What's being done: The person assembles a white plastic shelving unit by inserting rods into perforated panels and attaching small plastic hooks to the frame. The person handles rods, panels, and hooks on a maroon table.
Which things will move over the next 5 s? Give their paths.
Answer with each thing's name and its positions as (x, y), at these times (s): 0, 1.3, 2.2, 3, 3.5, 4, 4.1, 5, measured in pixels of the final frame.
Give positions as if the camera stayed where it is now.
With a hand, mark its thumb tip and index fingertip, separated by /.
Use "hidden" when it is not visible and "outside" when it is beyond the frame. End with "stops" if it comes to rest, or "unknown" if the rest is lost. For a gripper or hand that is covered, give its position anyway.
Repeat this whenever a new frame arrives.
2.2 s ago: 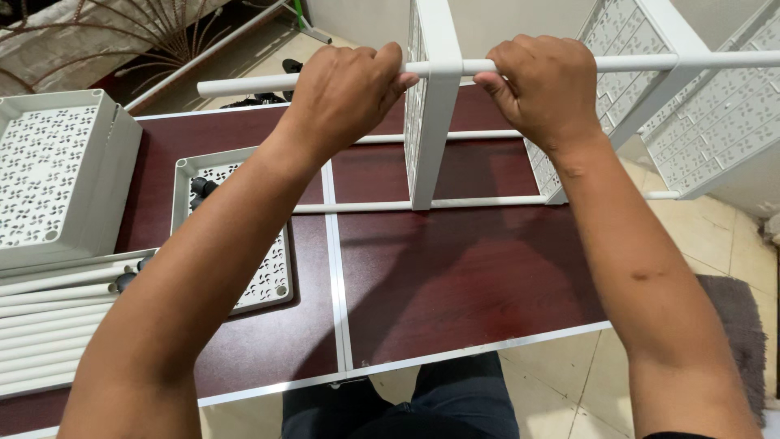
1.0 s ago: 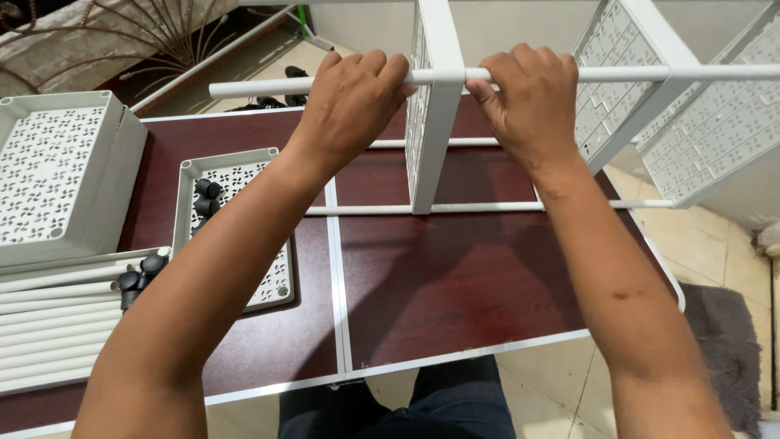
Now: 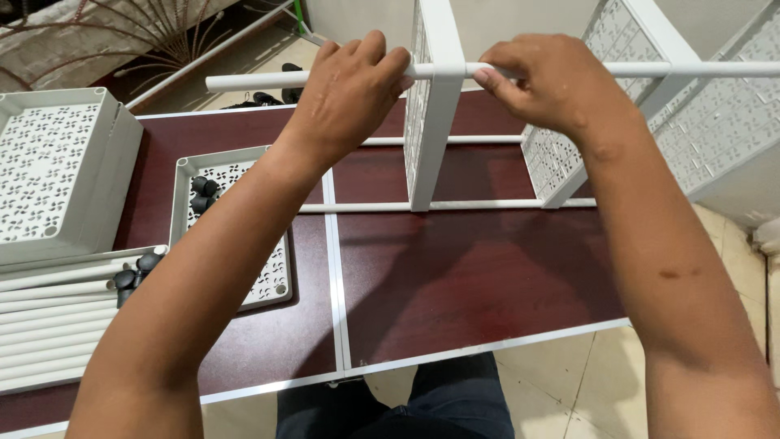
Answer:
white plastic shelving unit: (542, 116) (535, 122) (537, 121) (521, 127) (495, 168) stops
shallow perforated white tray: (232, 229) (232, 229) (232, 229) (232, 229) (232, 229) (232, 229) (232, 229) (235, 247)
left hand: (405, 79)/(394, 69) (408, 86)/(384, 82) (415, 82)/(380, 84) (402, 112)/(401, 54) (348, 241)/(337, 220) (302, 299)/(291, 282) (299, 305)/(287, 288) (291, 322)/(283, 312)
right hand: (478, 75)/(486, 73) (473, 75)/(495, 84) (460, 84)/(496, 88) (478, 87)/(499, 81) unknown

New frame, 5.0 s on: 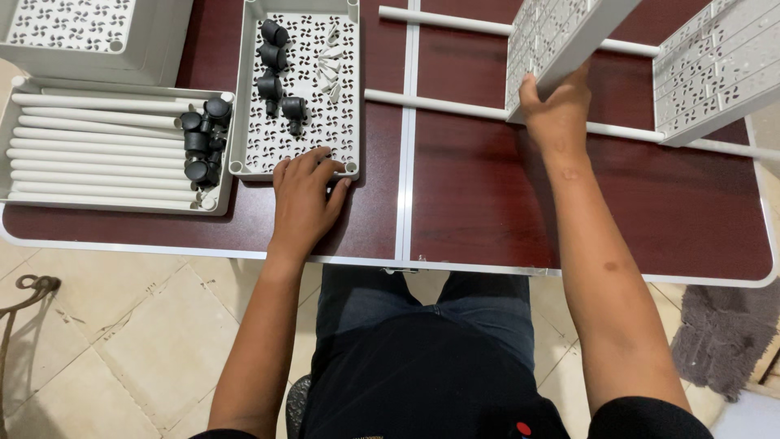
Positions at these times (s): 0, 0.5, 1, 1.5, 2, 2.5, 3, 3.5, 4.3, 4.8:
white plastic shelving unit: (622, 61) (641, 81) (638, 94) (585, 102) stops
shallow perforated white tray: (297, 88) (304, 101) (323, 132) (327, 136) stops
black caster wheel: (294, 111) (294, 111) (294, 111) (294, 111) (294, 111) (313, 158) (238, 185) stops
black caster wheel: (269, 88) (269, 88) (269, 88) (269, 88) (269, 88) (269, 88) (269, 88) (269, 88) (284, 121) (292, 140)
left hand: (347, 181)/(340, 170) (350, 194)/(347, 182) (378, 231)/(375, 212) (334, 207)/(323, 192) (336, 177)/(312, 175) (311, 175)/(297, 177) (244, 204)/(230, 193) (250, 217)/(232, 196) (246, 212)/(232, 195) (302, 163)/(280, 127)
right hand: (529, 80)/(577, 45) (561, 123)/(606, 90) (568, 154)/(634, 111) (527, 211)/(567, 183) (352, 181)/(337, 157) (314, 166)/(306, 145) (242, 191)/(227, 173) (242, 189)/(221, 168) (263, 170)/(244, 149) (293, 141)/(285, 124)

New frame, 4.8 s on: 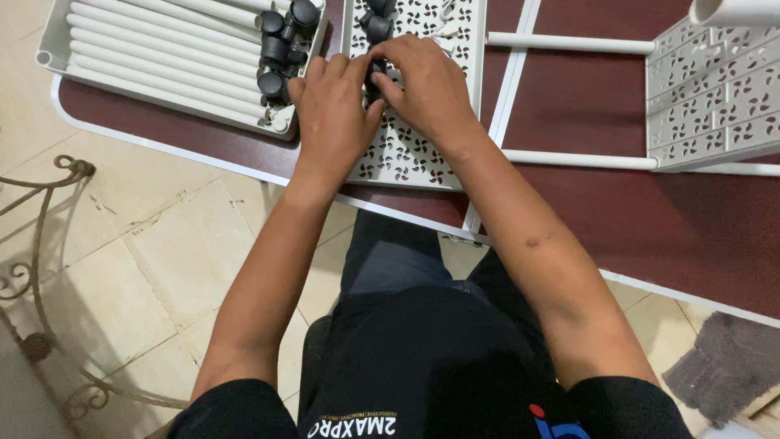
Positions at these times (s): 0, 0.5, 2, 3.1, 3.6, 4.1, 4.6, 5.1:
black caster wheel: (375, 76) (367, 77) (324, 79) stops
black caster wheel: (378, 28) (378, 28) hidden (392, 34) (349, 22) (326, 35) (330, 47) (333, 45)
left hand: (379, 106)/(368, 57) (369, 102)/(360, 66) (326, 106)/(309, 79) (391, 56)/(374, 45) (349, 47)/(333, 47) (317, 60)/(315, 52) (314, 68)/(321, 59) (337, 56)/(333, 39)
right hand: (376, 78)/(374, 55) (371, 84)/(366, 51) (326, 73)/(325, 50) (390, 10)/(411, 8) (351, 26)/(352, 1) (324, 40)/(322, 13) (329, 56)/(327, 29) (361, 10)/outside

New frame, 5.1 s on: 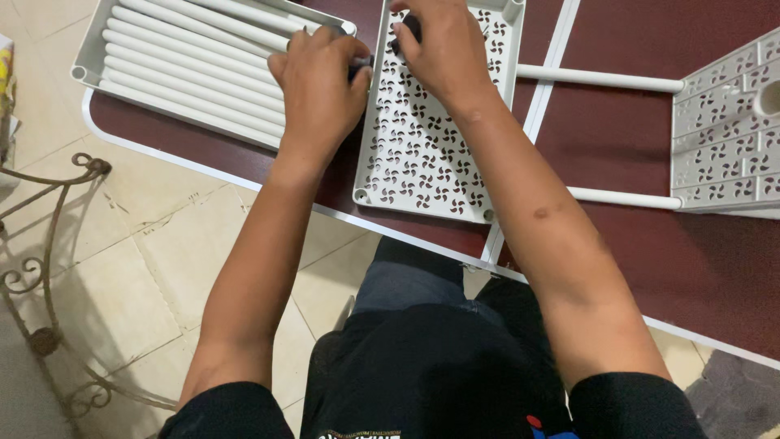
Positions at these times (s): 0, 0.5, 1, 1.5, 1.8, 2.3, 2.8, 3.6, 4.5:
black caster wheel: (409, 29) (411, 26) (365, 21) (365, 29) (368, 16) stops
small white plastic hook: (476, 112) (476, 112) (476, 112) (476, 112) (476, 112) (476, 112) (489, 113) (749, 223) outside
left hand: (366, 74)/(363, 57) (393, 49)/(388, 15) (356, 47)/(353, 34) (351, 44)/(355, 37) (369, 72)/(368, 56) (456, 134)/(458, 107) (480, 116)/(473, 109) (749, 232)/(760, 215) outside
right hand: (393, 30)/(395, 8) (410, 28)/(405, 3) (366, 31)/(357, 9) (360, 36)/(362, 21) (386, 55)/(386, 31) (488, 146)/(492, 128) (501, 151)/(505, 120) (726, 227)/(751, 217) (774, 244)/outside

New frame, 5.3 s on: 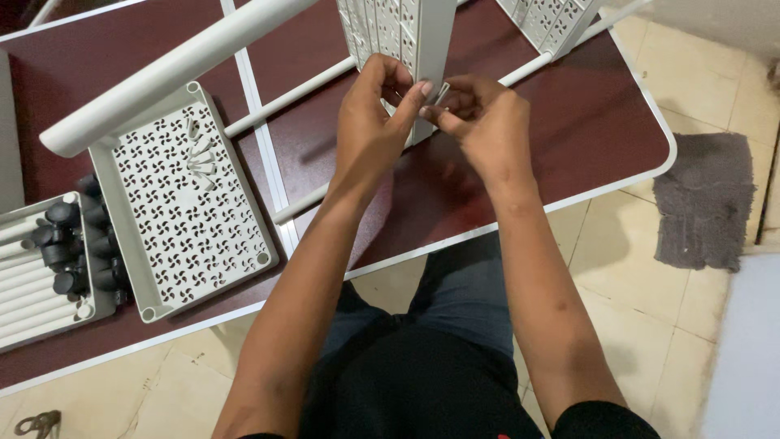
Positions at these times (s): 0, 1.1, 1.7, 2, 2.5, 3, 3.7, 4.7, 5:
small white plastic hook: (439, 94) (431, 106) (416, 122) stops
small white plastic hook: (204, 183) (204, 183) (204, 183) (201, 178) (198, 171) (195, 166) (213, 180) (455, 61) (444, 40)
left hand: (427, 87)/(407, 87) (425, 93)/(409, 87) (306, 201)/(295, 187) (212, 209)/(196, 197) (194, 179)/(183, 168) (181, 170)/(174, 160) (202, 180)/(187, 175) (419, 91)/(409, 72) (417, 55)/(403, 39)
right hand: (441, 112)/(451, 85) (429, 126)/(443, 98) (340, 194)/(342, 178) (230, 201)/(226, 188) (212, 177)/(208, 165) (205, 177)/(198, 160) (232, 184)/(229, 157) (466, 61)/(486, 35) (455, 38)/(471, 15)

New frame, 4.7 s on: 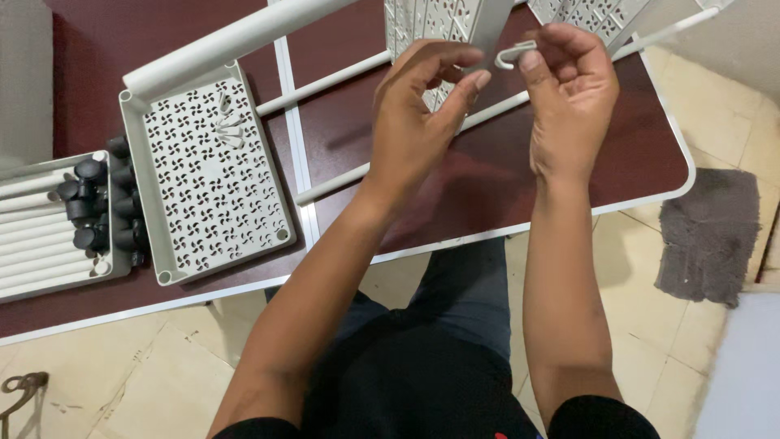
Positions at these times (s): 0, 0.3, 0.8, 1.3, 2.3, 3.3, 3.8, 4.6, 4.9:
white plastic shelving unit: (512, 43) (512, 43) (512, 43) (512, 43) (512, 43) (512, 43) (512, 43) (526, 25) (524, 27)
small white plastic hook: (514, 55) (504, 35) (503, 30) (488, 39) (482, 35) stops
small white plastic hook: (232, 141) (232, 141) (232, 141) (232, 141) (232, 141) (238, 141) (278, 155) (466, 78) (443, 55)
left hand: (482, 79)/(475, 59) (482, 44)/(472, 28) (488, 45)/(466, 25) (488, 52)/(460, 26) (247, 185)/(241, 179) (226, 140)/(216, 140) (271, 173)/(263, 167) (357, 154)/(378, 140) (347, 127)/(368, 115)
right hand: (524, 57)/(546, 33) (512, 34)/(531, 13) (509, 24)/(521, 9) (498, 33)/(505, 22) (310, 172)/(310, 163) (245, 163)/(242, 137) (282, 153)/(289, 146) (479, 67)/(483, 62) (451, 45)/(453, 41)

